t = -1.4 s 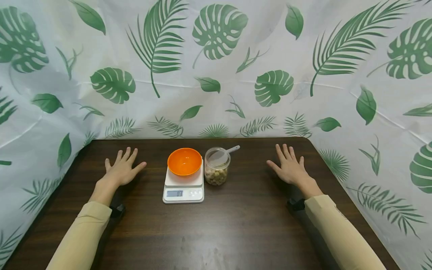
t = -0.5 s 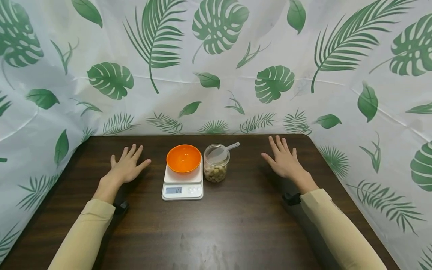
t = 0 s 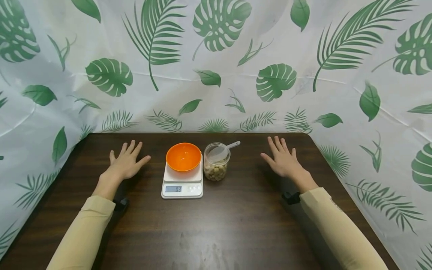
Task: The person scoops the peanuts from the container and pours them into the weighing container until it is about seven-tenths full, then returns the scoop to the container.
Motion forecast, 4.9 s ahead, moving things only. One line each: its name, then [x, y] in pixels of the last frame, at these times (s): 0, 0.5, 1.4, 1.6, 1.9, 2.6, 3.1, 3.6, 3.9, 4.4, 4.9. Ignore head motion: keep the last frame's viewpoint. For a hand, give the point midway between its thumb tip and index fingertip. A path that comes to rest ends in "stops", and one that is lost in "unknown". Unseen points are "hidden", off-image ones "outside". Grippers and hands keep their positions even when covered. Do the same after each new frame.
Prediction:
translucent plastic scoop: [221, 151] [221, 151] [221, 151] [221, 151] [221, 151] [221, 152] [220, 151] [220, 150] [221, 148] [226, 144] [228, 141]
right hand: [272, 145] [263, 140] [243, 141] [240, 144] [235, 146] [232, 148] [231, 147] [231, 146] [233, 143] [237, 138] [237, 137]

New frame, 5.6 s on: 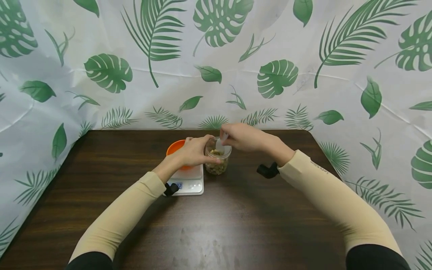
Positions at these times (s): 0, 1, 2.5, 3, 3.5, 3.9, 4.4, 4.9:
right hand: [229, 142] [230, 143] [223, 144] [228, 140] [226, 138] [223, 142] [228, 141] [239, 136]

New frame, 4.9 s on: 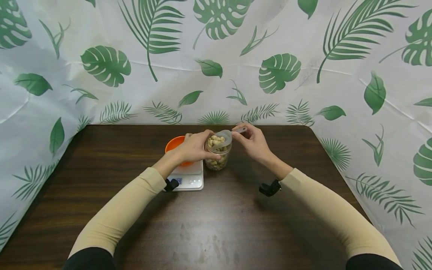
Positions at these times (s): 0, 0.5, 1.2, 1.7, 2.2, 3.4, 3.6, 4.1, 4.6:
translucent plastic scoop: [224, 138] [226, 137] [227, 137] [230, 136] [231, 137] [216, 136] [213, 137] [208, 138] [213, 131]
scoopful of peanuts: [215, 140] [216, 139] [217, 139] [220, 137] [220, 137] [205, 138] [202, 139] [197, 142] [181, 150]
left hand: [225, 146] [225, 145] [226, 144] [227, 142] [227, 142] [196, 147] [192, 147] [190, 150] [190, 150]
right hand: [240, 132] [243, 132] [245, 132] [247, 132] [249, 133] [236, 131] [232, 132] [227, 131] [232, 126]

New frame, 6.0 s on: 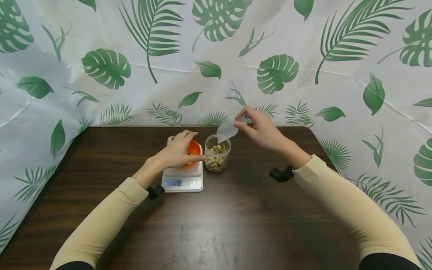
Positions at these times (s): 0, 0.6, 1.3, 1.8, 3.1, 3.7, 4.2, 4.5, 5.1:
translucent plastic scoop: [229, 130] [226, 134] [222, 138] [218, 143] [213, 144] [212, 144] [217, 141] [219, 140] [223, 139]
left hand: [209, 144] [221, 146] stops
right hand: [242, 124] [235, 130] [230, 138] [227, 144] [220, 143] [216, 142] [228, 135] [234, 134] [240, 134]

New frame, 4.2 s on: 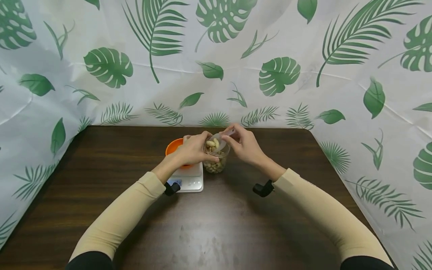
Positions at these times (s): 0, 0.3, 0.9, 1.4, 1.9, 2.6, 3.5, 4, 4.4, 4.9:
translucent plastic scoop: [219, 142] [221, 141] [224, 140] [225, 140] [227, 139] [230, 139] [232, 139] stops
scoopful of peanuts: [213, 145] [214, 143] [216, 142] [216, 141] [217, 141] [219, 140] [223, 140] stops
right hand: [229, 136] [236, 135] [242, 135] [243, 135] [246, 135] [250, 136] stops

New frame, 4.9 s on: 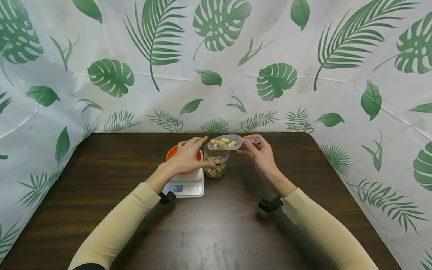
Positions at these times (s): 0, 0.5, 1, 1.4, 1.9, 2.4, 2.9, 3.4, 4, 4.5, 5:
translucent plastic scoop: [232, 142] [222, 141] [213, 141] [210, 142] [207, 143] [215, 137] [224, 131] [227, 132] [225, 141] [223, 145] [219, 149]
scoopful of peanuts: [223, 143] [213, 142] [205, 144] [203, 145] [195, 151] [187, 161] [187, 161] [187, 161] hidden hidden hidden
left hand: [218, 150] [201, 150] [191, 155] [191, 157] [191, 157] [191, 157] [192, 157] [196, 145] [210, 148] [219, 150] [223, 152]
right hand: [251, 139] [242, 137] [233, 137] [229, 136] [224, 137] [232, 132] [242, 125] [243, 125] [235, 135] [231, 140] [225, 148]

